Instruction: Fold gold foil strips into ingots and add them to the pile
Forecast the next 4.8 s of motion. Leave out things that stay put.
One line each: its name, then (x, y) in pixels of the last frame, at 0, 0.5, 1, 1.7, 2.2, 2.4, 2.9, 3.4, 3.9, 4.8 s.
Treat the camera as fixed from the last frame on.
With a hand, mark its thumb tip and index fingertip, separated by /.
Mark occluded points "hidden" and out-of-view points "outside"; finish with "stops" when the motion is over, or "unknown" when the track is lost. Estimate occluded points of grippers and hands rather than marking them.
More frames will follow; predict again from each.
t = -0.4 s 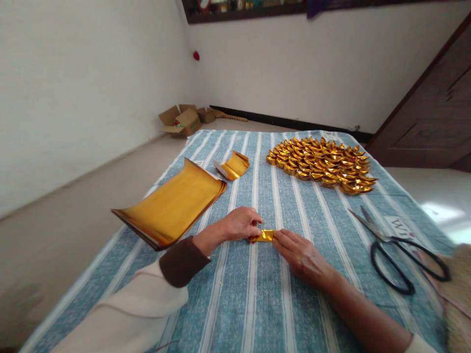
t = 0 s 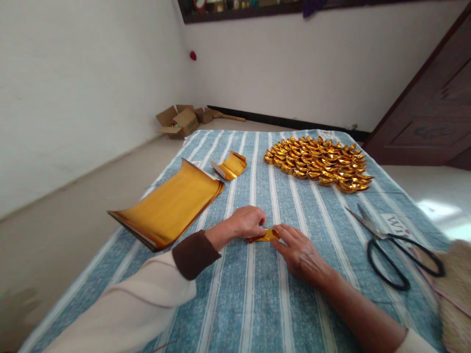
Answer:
small folded gold foil piece: (265, 235) (260, 245) (261, 248) (278, 227) (267, 235) (268, 236) (269, 234) (270, 235) (269, 233) (269, 227)
left hand: (260, 233)/(260, 232) (261, 241)/(260, 239) (261, 244)/(261, 242) (270, 225)/(267, 228) (263, 238)/(261, 243) (264, 239)/(266, 241) (265, 236)/(270, 237) (270, 240)/(272, 238) (269, 240)/(270, 238) (265, 239)/(270, 236)
right hand: (278, 245)/(271, 244) (281, 244)/(271, 243) (278, 243)/(270, 241) (281, 227)/(276, 231) (275, 243)/(271, 244) (276, 243)/(272, 245) (276, 244)/(272, 245) (275, 246)/(270, 246) (273, 243)/(269, 243) (271, 235)/(271, 240)

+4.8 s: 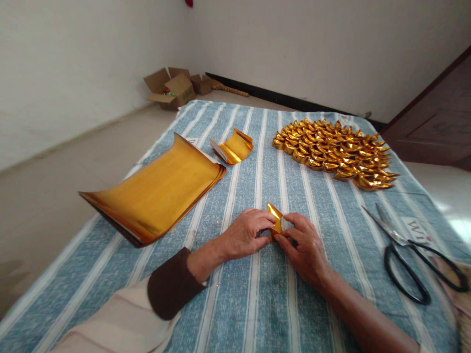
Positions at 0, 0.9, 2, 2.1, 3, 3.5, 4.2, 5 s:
left hand: (271, 237)/(277, 233) (274, 230)/(281, 225) stops

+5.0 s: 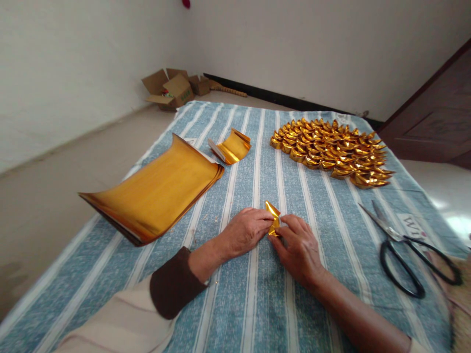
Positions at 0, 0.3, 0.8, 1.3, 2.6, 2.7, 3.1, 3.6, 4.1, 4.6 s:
small folded gold foil piece: (274, 221) (275, 221) (275, 221) (275, 221) (275, 222) (274, 221) (274, 222) (273, 221) (268, 219) (245, 208)
left hand: (274, 229)/(278, 228) (274, 230)/(276, 228) (277, 231)/(276, 229) (274, 231)/(276, 229) (274, 230)/(277, 231) (274, 230)/(276, 232) (274, 230)/(276, 231) (275, 231)/(277, 229) (259, 215)/(265, 203) (245, 208)/(244, 210)
right hand: (274, 232)/(273, 234) (273, 232)/(273, 234) (277, 244)/(271, 242) (276, 247)/(271, 246) (274, 248)/(267, 245) (275, 248)/(267, 246) (274, 248)/(273, 254) (273, 233)/(275, 239) (269, 232)/(271, 238) (248, 224)/(249, 229)

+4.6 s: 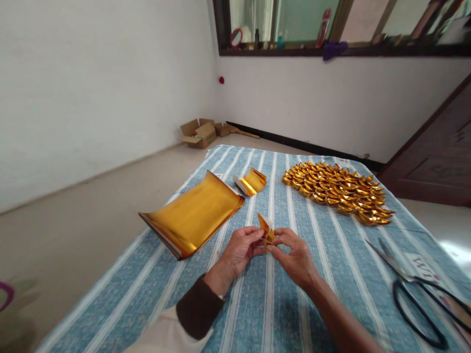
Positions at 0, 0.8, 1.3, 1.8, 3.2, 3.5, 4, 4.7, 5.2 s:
small folded gold foil piece: (266, 231) (269, 231) (269, 232) (268, 232) (280, 248) (276, 248) (274, 246) (275, 251) (275, 250)
left hand: (267, 231)/(265, 234) (269, 231)/(267, 233) (273, 236)/(270, 238) (273, 238)/(270, 240) (277, 247)/(281, 250) (276, 251)/(275, 253) (273, 254)/(276, 255) (274, 257)/(277, 258) (273, 259)/(277, 259)
right hand: (269, 246)/(270, 250) (274, 236)/(275, 246) (271, 241)/(272, 250) (270, 242)/(270, 250) (285, 250)/(278, 255) (279, 255)/(279, 265) (280, 258)/(277, 265) (281, 261)/(277, 260) (279, 259)/(274, 258)

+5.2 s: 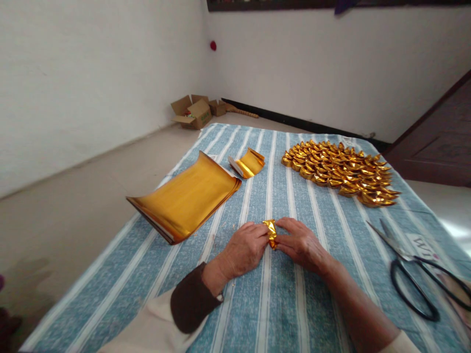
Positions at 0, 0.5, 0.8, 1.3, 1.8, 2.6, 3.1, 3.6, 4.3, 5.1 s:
small folded gold foil piece: (271, 233) (269, 228) (270, 227) (271, 227) (270, 229) (271, 230) (270, 229) (271, 226) (272, 223) (273, 217)
left hand: (269, 242)/(273, 242) (269, 243)/(273, 241) (267, 241)/(274, 239) (269, 229)/(270, 235) (266, 225)/(269, 230) (265, 228)/(270, 233) (261, 222)/(263, 226) (267, 225)/(267, 221) (271, 224)/(271, 226) (273, 217)/(271, 222)
right hand: (275, 242)/(270, 241) (272, 234)/(273, 237) (271, 234)/(273, 238) (270, 234)/(272, 237) (272, 231)/(271, 236) (272, 231)/(275, 239) (272, 231)/(273, 239) (272, 233)/(272, 239) (275, 230)/(271, 232) (273, 226)/(269, 232)

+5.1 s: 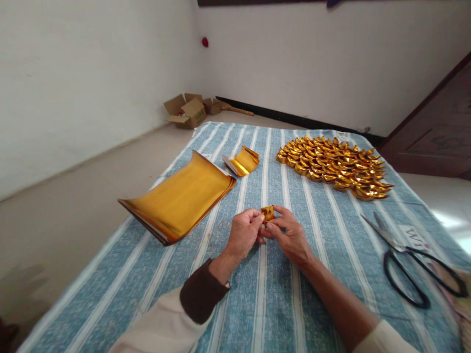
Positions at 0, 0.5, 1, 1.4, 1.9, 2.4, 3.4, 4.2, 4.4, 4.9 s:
right hand: (268, 224)/(264, 230) (268, 223)/(266, 232) (271, 220)/(272, 228) (273, 217)/(273, 226) (271, 219)/(270, 227) (270, 220)/(271, 228) (279, 214)/(275, 218) (272, 217)/(268, 222) stops

